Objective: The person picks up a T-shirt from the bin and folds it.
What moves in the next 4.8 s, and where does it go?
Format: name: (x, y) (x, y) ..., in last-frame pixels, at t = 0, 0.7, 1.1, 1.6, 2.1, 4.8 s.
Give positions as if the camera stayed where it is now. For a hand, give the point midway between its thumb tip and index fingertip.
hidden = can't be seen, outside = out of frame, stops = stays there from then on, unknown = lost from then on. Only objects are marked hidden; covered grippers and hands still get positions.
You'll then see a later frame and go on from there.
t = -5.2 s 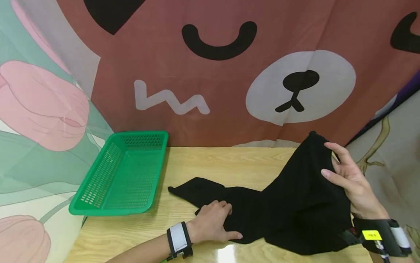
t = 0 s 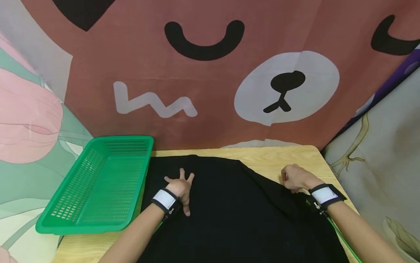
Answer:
left hand: (194, 194) (193, 196) (193, 197) (193, 196) (191, 198) outside
right hand: (286, 184) (279, 175) unknown

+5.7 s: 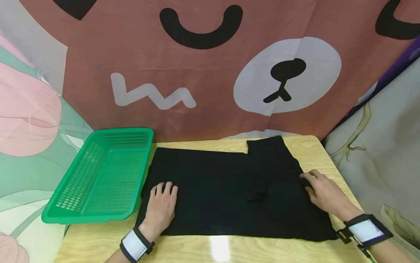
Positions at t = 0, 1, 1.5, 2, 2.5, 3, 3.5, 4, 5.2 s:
black T-shirt: (236, 193) (234, 199) (233, 199) (235, 200) (236, 206) (237, 206) (235, 205) (231, 201) (226, 204)
right hand: (301, 185) (272, 150) (274, 147) (287, 158) (298, 190) (263, 204) (254, 210) (243, 204) (227, 189)

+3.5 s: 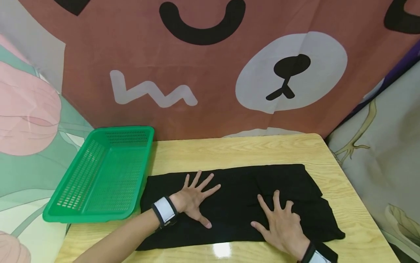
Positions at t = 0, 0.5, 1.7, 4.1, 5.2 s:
black T-shirt: (238, 205) (233, 200) (228, 203) (222, 205) (220, 199)
left hand: (217, 206) (229, 207) (239, 226) (200, 250) (206, 246)
right hand: (256, 210) (245, 204) (229, 188) (254, 248) (237, 238)

